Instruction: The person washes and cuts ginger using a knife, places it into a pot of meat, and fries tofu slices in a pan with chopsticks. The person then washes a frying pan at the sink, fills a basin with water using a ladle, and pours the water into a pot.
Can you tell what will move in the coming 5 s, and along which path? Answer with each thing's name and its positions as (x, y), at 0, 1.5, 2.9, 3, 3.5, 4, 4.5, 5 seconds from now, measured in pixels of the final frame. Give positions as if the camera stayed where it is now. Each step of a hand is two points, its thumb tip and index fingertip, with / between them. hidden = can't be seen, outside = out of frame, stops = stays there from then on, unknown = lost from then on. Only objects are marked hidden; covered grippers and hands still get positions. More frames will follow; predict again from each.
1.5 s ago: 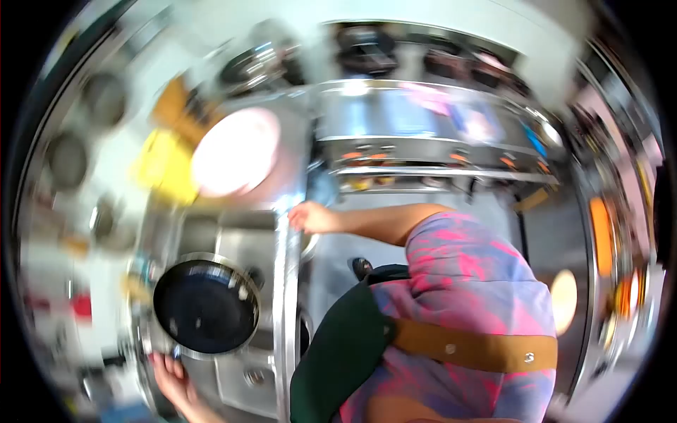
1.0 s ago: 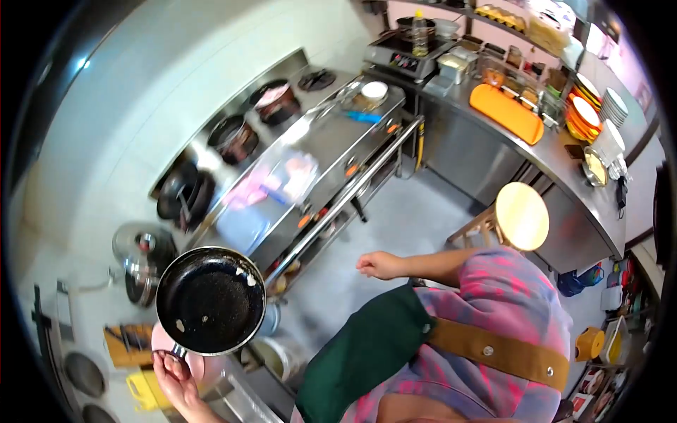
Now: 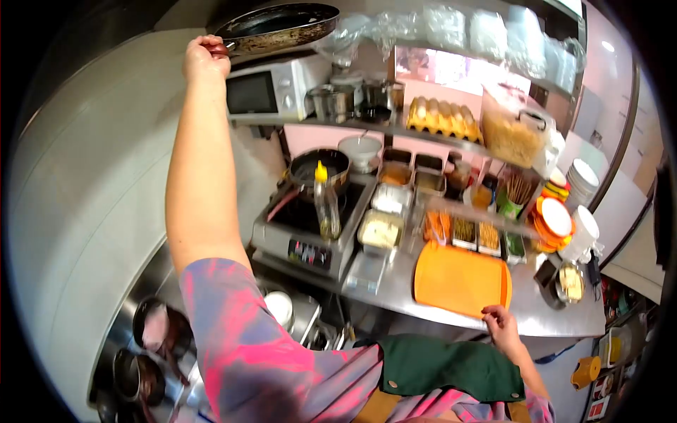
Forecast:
left hand: (202, 38)/(204, 41) (454, 40)/(446, 31) unknown
right hand: (487, 319)/(487, 315) (491, 391)/(497, 387) unknown

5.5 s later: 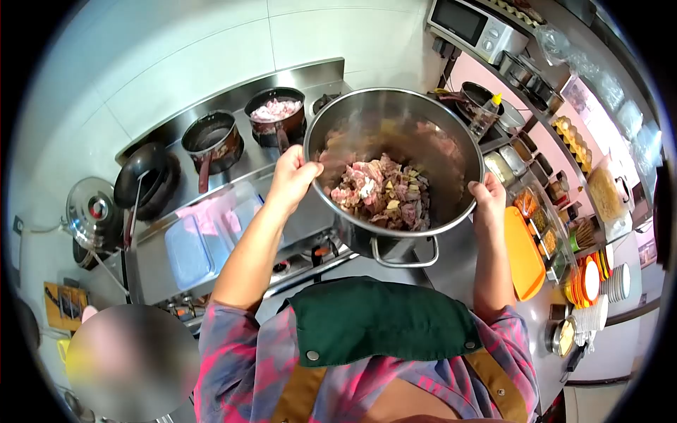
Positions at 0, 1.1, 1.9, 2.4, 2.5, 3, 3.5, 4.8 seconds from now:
large steel stockpot of meat: (392, 169) (344, 95) hidden hidden hidden hidden hidden hidden
pink plastic basin: (93, 320) (93, 320) (93, 320) (93, 320) (93, 320) (91, 345) hidden hidden
long-handled steel ladle: (104, 269) (104, 269) (104, 269) (104, 269) (111, 273) (110, 245) (78, 295) hidden
left hand: (320, 165)/(312, 164) (290, 106)/(287, 108) (258, 387)/(250, 385) (188, 409)/(186, 408) (174, 407)/(175, 406) (169, 379)/(167, 380) outside unknown
right hand: (473, 180)/(477, 185) (396, 77)/(397, 83) (258, 275)/(259, 273) (171, 298)/(164, 283) (169, 291)/(160, 273) (138, 257)/(140, 257) (108, 272)/(107, 280) unknown

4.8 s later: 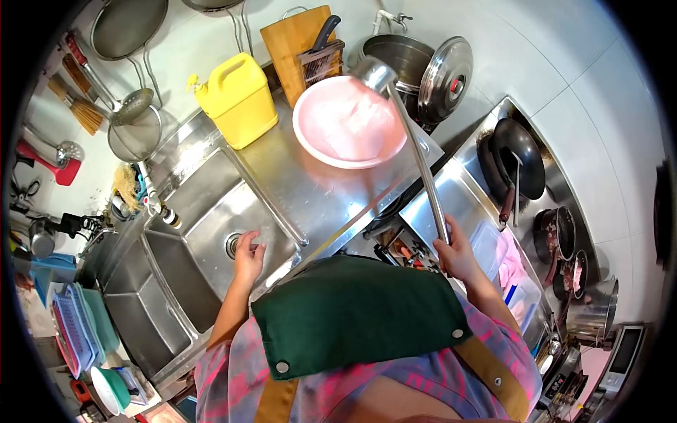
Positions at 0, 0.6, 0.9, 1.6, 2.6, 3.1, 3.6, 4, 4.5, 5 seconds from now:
long-handled steel ladle: (407, 127) (397, 68) (402, 69) (423, 89) (397, 55) (397, 66) (415, 59) (422, 105) (399, 70) (393, 68)
left hand: (262, 243)/(258, 233) (247, 268)/(240, 258) (251, 267)/(247, 257) (255, 247)/(253, 237) (255, 257)/(251, 248) (257, 265)/(253, 255) (258, 255)/(255, 245) (268, 245)/(267, 234) (269, 246)/(267, 235) (259, 272)/(255, 263)
right hand: (435, 238)/(439, 211) (394, 86)/(396, 88) (409, 80)/(411, 84) (475, 161)/(453, 150) (409, 103)/(407, 102) (408, 77)/(411, 80) (448, 114)/(433, 106) (462, 199)/(448, 181) (442, 194)/(445, 169) (396, 81)/(400, 82)

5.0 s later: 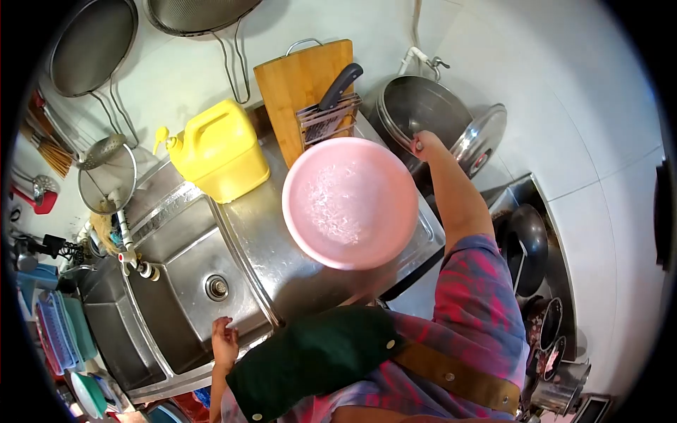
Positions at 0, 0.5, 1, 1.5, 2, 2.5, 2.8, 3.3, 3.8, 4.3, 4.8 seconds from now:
long-handled steel ladle: (416, 127) (415, 129) (434, 192) (427, 208) (424, 127) (421, 131) (419, 133) (439, 198) (441, 196) (427, 129) (420, 129)
left hand: (235, 330)/(231, 322) (235, 316)/(231, 306) (236, 311)/(235, 302) (245, 305)/(245, 296) (235, 312)/(232, 303) (235, 326)/(232, 317) (233, 318)/(230, 308) (245, 302)/(245, 293) (239, 271)/(235, 258) (268, 261)/(267, 252) (217, 317)/(214, 310)
right hand: (414, 135)/(418, 137) (436, 164)/(430, 161) (463, 282)/(452, 274) (435, 353)/(440, 333) (417, 153)/(419, 156) (429, 141)/(426, 140) (443, 176)/(428, 168) (462, 298)/(447, 280) (442, 343)/(450, 313) (409, 163)/(407, 162) (425, 137)/(427, 139)

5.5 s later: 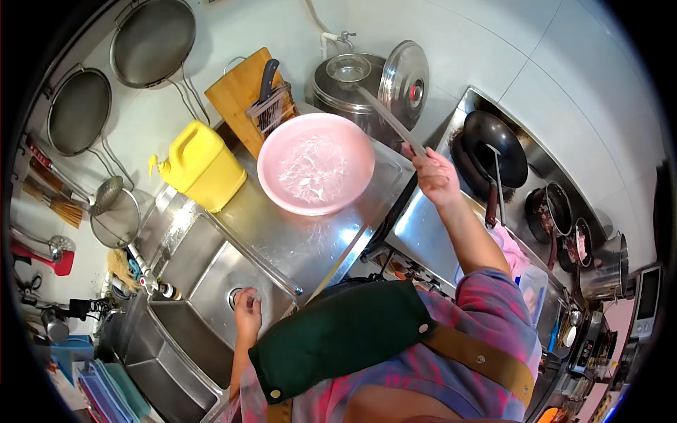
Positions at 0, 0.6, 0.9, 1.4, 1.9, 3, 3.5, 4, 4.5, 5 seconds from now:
pink plastic basin: (315, 164) (315, 164) (315, 164) (315, 164) (315, 164) (315, 164) (318, 162) (320, 162) (387, 198) (525, 304)
long-handled steel ladle: (379, 107) (387, 144) (368, 91) (360, 96) (363, 95) (376, 124) (372, 117) (387, 137) stops
left hand: (256, 300)/(254, 293) (267, 295)/(265, 288) (266, 299)/(263, 293) (266, 332)/(262, 327) (258, 310)/(255, 304) (243, 247)/(254, 248) (263, 194)/(268, 196) (270, 190)/(267, 192) (298, 179)/(303, 184) (493, 269)/(489, 270)
right hand: (431, 151)/(409, 145) (457, 264)/(447, 234) (412, 169)/(409, 156) (364, 100)/(367, 102) (391, 121)/(380, 118) (441, 242)/(441, 214) (402, 198)/(404, 179) (375, 151)/(370, 156) (440, 194)/(436, 194) (555, 321)/(554, 317)

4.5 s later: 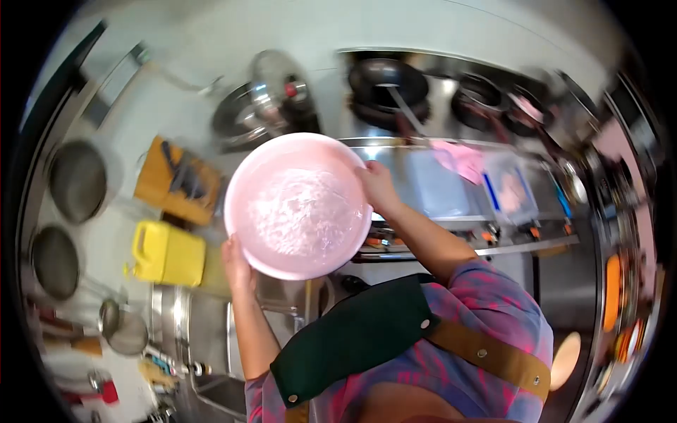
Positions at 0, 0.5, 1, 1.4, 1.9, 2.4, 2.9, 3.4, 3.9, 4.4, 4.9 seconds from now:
pink plastic basin: (298, 205) (501, 207) (589, 199) (604, 148) (595, 117) (597, 118) (598, 111) (595, 100) (594, 86) (581, 68) (582, 90)
left hand: (232, 235)/(240, 236) (438, 200)/(435, 204) (573, 179)/(571, 178) (599, 117)/(598, 117) (586, 83)/(585, 84) (586, 83)/(586, 86) (582, 80)/(584, 84) (574, 82)/(576, 83) (586, 101)/(589, 105) (597, 107)/(600, 108) (574, 119)/(568, 116)
right hand: (357, 167)/(356, 169) (551, 202)/(548, 198) (624, 209)/(622, 208) (637, 163)/(633, 162) (627, 120)/(624, 121) (627, 113)/(626, 114) (626, 98)/(628, 101) (624, 86)/(623, 82) (605, 63)/(608, 61) (596, 53)/(596, 51) (627, 171)/(626, 165)

